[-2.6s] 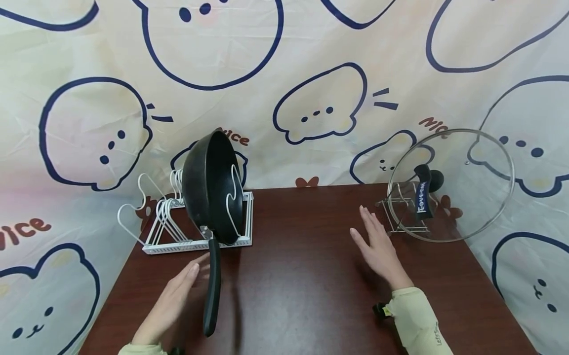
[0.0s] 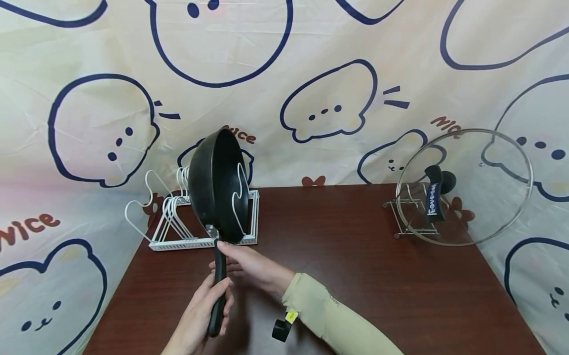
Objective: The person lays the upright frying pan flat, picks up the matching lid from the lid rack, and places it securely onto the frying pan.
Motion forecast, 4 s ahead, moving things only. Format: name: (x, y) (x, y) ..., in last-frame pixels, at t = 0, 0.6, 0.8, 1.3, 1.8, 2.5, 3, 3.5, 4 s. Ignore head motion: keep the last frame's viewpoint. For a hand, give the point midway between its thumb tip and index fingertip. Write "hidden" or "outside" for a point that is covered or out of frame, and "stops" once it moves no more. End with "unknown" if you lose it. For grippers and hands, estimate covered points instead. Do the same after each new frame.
left hand: (225, 281) (226, 289) (227, 291) (226, 296) (226, 296) (225, 297) (226, 296) (226, 297) (227, 301)
right hand: (210, 250) (197, 252) (197, 251) (197, 253) (200, 253) (201, 256) stops

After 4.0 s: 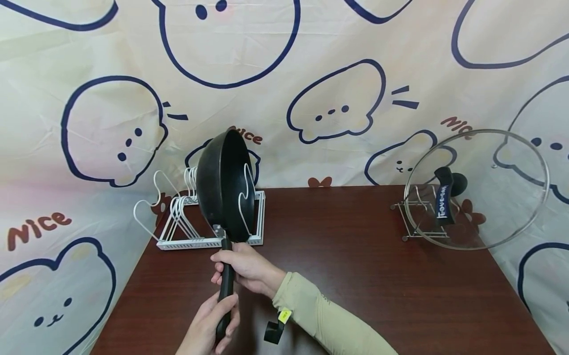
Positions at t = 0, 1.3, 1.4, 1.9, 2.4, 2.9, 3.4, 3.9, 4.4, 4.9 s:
black frying pan: (226, 191) (226, 192) (225, 192) (222, 183) (218, 178) (215, 173) (210, 168) (208, 161) (205, 153) (201, 148)
left hand: (232, 301) (234, 308) (234, 308) (232, 307) (230, 309) (229, 310) (225, 312) (223, 314) stops
right hand: (208, 258) (210, 259) (210, 260) (207, 257) (204, 261) (200, 261) (196, 263) (192, 263) (190, 262) (188, 259)

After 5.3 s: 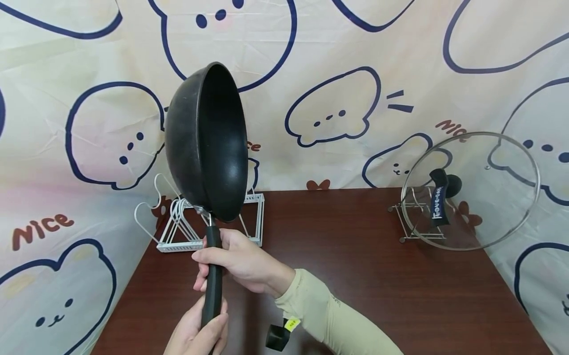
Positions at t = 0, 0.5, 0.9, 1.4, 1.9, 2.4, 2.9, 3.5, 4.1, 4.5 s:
black frying pan: (208, 151) (218, 154) (225, 157) (232, 160) (239, 164) (242, 168) (247, 171) (250, 175) (253, 178) (255, 180)
left hand: (221, 315) (227, 315) (230, 315) (235, 315) (241, 313) (243, 314) (247, 314) (249, 312) stops
right hand: (191, 258) (200, 256) (205, 257) (211, 256) (217, 254) (221, 255) (225, 257) (227, 256) (231, 255) (232, 255)

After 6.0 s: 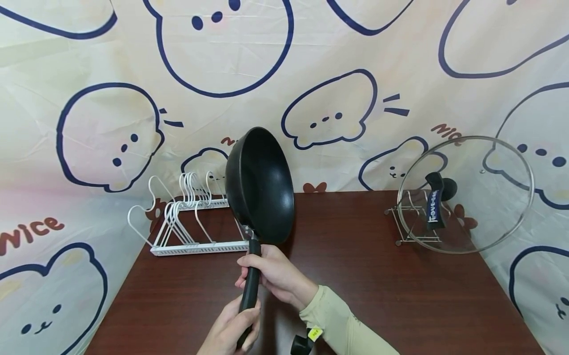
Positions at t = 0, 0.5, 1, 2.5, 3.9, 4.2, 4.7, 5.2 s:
black frying pan: (260, 191) (263, 195) (264, 197) (267, 205) (275, 207) (276, 207) (280, 207) (283, 207)
right hand: (235, 260) (238, 261) (240, 262) (243, 262) (248, 258) stops

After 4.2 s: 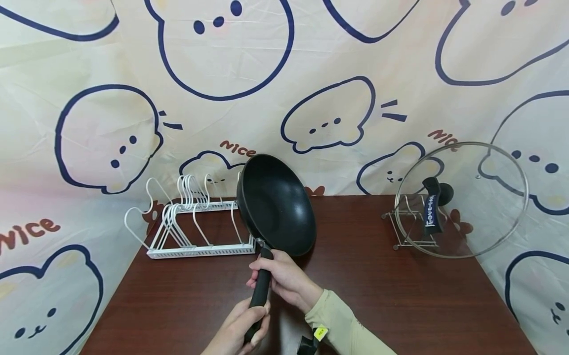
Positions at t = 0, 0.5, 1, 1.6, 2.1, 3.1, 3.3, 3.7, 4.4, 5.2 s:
black frying pan: (275, 210) (279, 210) (282, 209) (285, 210) (287, 211) (290, 210) stops
left hand: (260, 318) (262, 316) (263, 316) (264, 314) (266, 313) (268, 311) stops
right hand: (248, 261) (250, 262) (251, 261) (253, 260) (256, 259) (258, 259) stops

